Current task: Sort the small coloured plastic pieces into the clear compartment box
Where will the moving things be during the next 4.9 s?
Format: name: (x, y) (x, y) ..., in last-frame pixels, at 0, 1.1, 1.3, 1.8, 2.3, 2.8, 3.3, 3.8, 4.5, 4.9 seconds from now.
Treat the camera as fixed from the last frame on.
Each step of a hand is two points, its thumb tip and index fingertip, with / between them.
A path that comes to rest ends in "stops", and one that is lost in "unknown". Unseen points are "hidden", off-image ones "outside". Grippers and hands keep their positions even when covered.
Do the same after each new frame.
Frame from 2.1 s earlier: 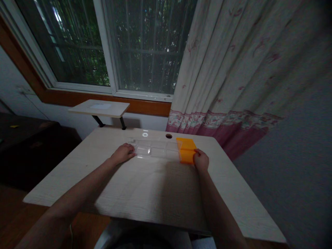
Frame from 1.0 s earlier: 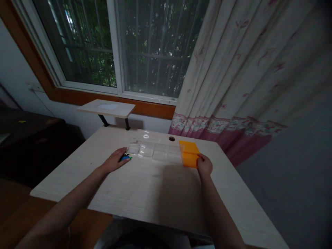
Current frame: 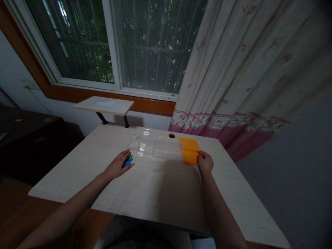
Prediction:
pile of small coloured plastic pieces: (128, 161) (159, 178) (162, 175) (159, 174) stops
left hand: (132, 165)/(132, 154) (164, 188)/(170, 172) (166, 180)/(171, 167) (139, 152)/(137, 144) (138, 153)/(140, 149) (138, 154)/(139, 153) (137, 155)/(137, 154) (142, 156)/(139, 153) (159, 187)/(165, 169) (161, 174)/(162, 165)
right hand: (201, 156)/(198, 152) (201, 156)/(198, 152) (201, 156)/(198, 152) (201, 156)/(198, 152) (201, 156)/(198, 152) (201, 158)/(199, 153) (202, 159)/(200, 155) (201, 157)/(200, 153) (167, 170)/(164, 165) (167, 170)/(165, 169)

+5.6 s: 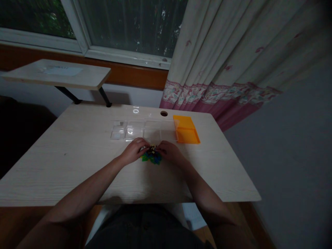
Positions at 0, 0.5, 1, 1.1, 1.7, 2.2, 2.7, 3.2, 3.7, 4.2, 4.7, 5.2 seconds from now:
left hand: (149, 148)/(150, 147) (148, 148)/(150, 148) (147, 147)/(150, 148) (148, 147)/(151, 148) (148, 148)/(151, 146) (150, 150)/(151, 147) (135, 136)/(135, 133) (121, 128)/(116, 131) (143, 147)/(140, 150) (144, 147)/(141, 150) (144, 147)/(145, 146) (147, 151)/(147, 150)
right hand: (157, 151)/(155, 151) (156, 153)/(153, 152) (155, 152)/(153, 153) (156, 151)/(153, 152) (157, 147)/(155, 147) (152, 148)/(151, 149) (154, 147)/(152, 149) (157, 145)/(155, 147) (158, 147)/(156, 146) (152, 149)/(152, 148) (153, 146)/(152, 146) (148, 147)/(148, 149)

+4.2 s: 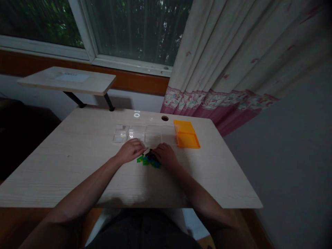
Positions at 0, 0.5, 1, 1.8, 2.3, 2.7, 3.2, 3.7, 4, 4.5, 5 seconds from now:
left hand: (145, 150)/(142, 153) (146, 151)/(147, 150) (148, 155)/(148, 153) (120, 132)/(118, 131) (131, 139)/(130, 139) (145, 150)/(143, 152) (144, 149)/(142, 151) (147, 151)/(146, 151) (150, 155)/(149, 151) (148, 152)/(149, 150) (122, 134)/(122, 134)
right hand: (153, 153)/(153, 152) (154, 149)/(153, 150) (150, 151)/(149, 153) (159, 146)/(157, 147) (160, 147)/(157, 147) (157, 153)/(155, 152) (156, 153)/(154, 151) (155, 149)/(154, 150) (151, 151)/(150, 152) (152, 149)/(151, 152) (159, 150)/(157, 148)

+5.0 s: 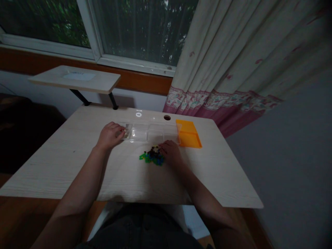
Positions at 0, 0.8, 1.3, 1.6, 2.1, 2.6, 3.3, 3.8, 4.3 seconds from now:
left hand: (125, 132)/(125, 131) (135, 138)/(136, 138) (145, 147)/(146, 147) (146, 148)/(147, 148) (151, 151)/(150, 150) (148, 148)/(148, 147) (145, 146)/(145, 145) (126, 132)/(125, 131) (124, 131)/(124, 133)
right hand: (160, 148)/(159, 146) (159, 150)/(159, 149) (158, 149)/(159, 149) (160, 147)/(159, 148) (154, 148)/(153, 150) (158, 148)/(156, 147) (159, 152)/(157, 152) (158, 151)/(157, 151) (160, 148)/(159, 147)

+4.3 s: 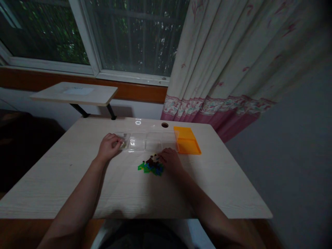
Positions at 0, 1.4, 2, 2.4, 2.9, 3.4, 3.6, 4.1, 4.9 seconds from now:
left hand: (122, 141)/(122, 143) (147, 160)/(150, 156) (125, 138)/(125, 137) (114, 137)/(113, 141) (121, 140)/(118, 144) (138, 150)/(138, 147) (149, 159)/(151, 152) (149, 159)/(151, 155) (120, 138)/(120, 140)
right hand: (159, 157)/(157, 156) (152, 156)/(150, 160) (159, 156)/(156, 156) (156, 156)/(154, 157) (157, 156)/(156, 156) (157, 154)/(155, 154) (155, 154)/(154, 155) (151, 156)/(151, 159) (154, 156)/(153, 156)

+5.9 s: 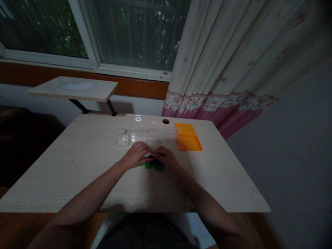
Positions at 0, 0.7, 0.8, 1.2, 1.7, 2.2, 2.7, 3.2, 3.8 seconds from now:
left hand: (152, 159)/(152, 152) (149, 156)/(148, 155) (146, 153)/(145, 153) (123, 135)/(122, 139) (120, 135)/(118, 139) (122, 134)/(118, 139) (149, 156)/(150, 151) (152, 159)/(151, 157) (133, 140)/(131, 146)
right hand: (153, 154)/(152, 155) (153, 154)/(151, 158) (155, 152)/(153, 155) (163, 155)/(161, 154) (162, 156)/(160, 156) (162, 155)/(160, 156) (156, 155)/(156, 157) (153, 156)/(153, 158) (163, 151)/(161, 152)

